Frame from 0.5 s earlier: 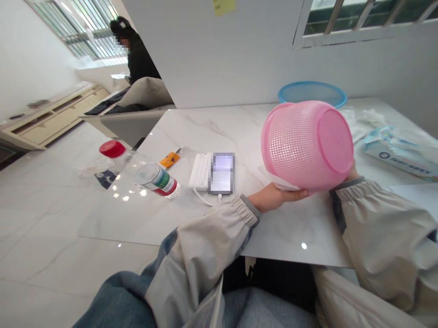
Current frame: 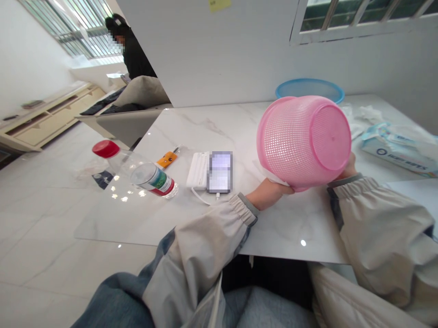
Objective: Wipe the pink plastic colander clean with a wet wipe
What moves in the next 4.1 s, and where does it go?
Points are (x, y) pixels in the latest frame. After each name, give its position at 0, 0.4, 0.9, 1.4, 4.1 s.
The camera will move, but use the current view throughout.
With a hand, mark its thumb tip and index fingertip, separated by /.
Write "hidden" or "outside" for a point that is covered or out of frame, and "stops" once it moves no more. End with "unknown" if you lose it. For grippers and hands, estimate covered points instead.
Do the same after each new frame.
left hand: (302, 194)/(299, 181) (294, 188)/(295, 174) (300, 189)/(302, 176) (299, 183)/(298, 177) (295, 187)/(300, 173)

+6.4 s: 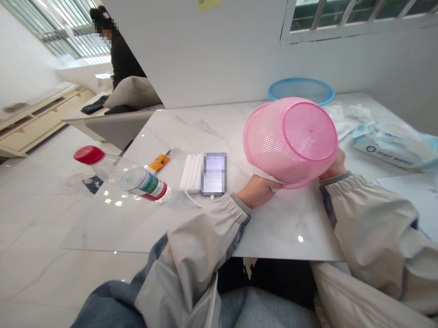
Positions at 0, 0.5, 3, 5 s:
left hand: (292, 188)/(290, 168) (287, 185)/(287, 164) (284, 188)/(288, 166) (303, 187)/(300, 165)

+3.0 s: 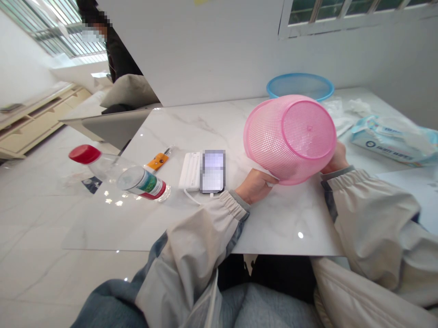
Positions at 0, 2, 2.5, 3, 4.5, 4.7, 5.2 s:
pink plastic colander: (290, 139) (292, 136) (290, 133) (273, 128) (233, 134) (234, 131) (254, 130)
white wet wipe: (262, 170) (269, 176) (267, 176) (262, 177) (254, 177) (255, 175) (276, 160)
left hand: (283, 185)/(287, 162) (302, 184)/(299, 162) (298, 180)/(290, 156) (295, 173)/(291, 153) (287, 162)/(287, 159) (290, 161)/(286, 153) (276, 155)/(269, 141)

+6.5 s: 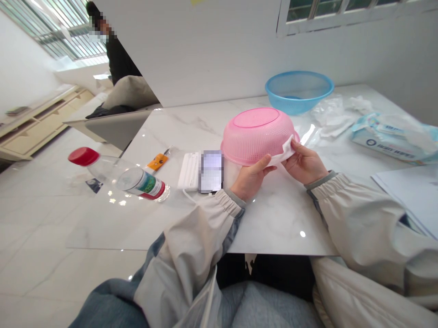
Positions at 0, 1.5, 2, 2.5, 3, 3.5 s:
pink plastic colander: (259, 136) (282, 129) (283, 128) (293, 126) (298, 127) (298, 124)
white wet wipe: (283, 152) (317, 155) (319, 154) (326, 157) hidden hidden
left hand: (270, 153)/(270, 143) (262, 148)/(266, 149) (280, 159)/(287, 158) (262, 149)/(265, 149) (279, 163)/(283, 159) (290, 174)/(287, 169)
right hand: (288, 139)/(284, 133) (325, 120)/(314, 117) (327, 121)/(317, 118) (327, 125)/(325, 113) (325, 131)/(323, 131) (323, 130)/(317, 129)

